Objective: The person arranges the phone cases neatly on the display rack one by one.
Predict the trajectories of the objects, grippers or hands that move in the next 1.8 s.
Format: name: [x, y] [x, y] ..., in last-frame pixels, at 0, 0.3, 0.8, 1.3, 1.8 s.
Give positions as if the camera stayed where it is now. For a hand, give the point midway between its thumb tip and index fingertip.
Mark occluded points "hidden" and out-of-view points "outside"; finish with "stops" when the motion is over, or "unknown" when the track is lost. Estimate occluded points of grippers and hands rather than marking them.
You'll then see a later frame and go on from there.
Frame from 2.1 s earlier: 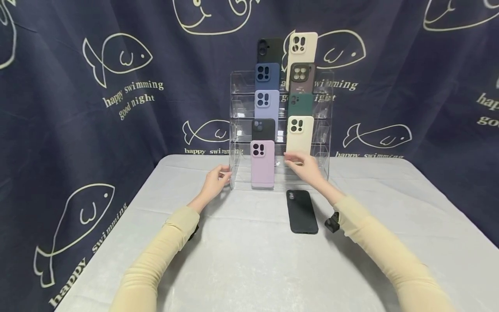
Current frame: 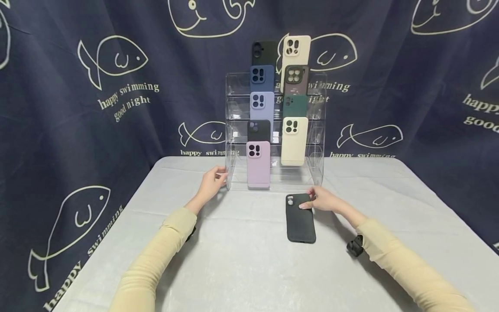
black phone case: [300, 218] [302, 209] [300, 180] [296, 162] [294, 163]
right hand: [309, 201] [314, 186] [316, 159] [314, 143] [310, 145]

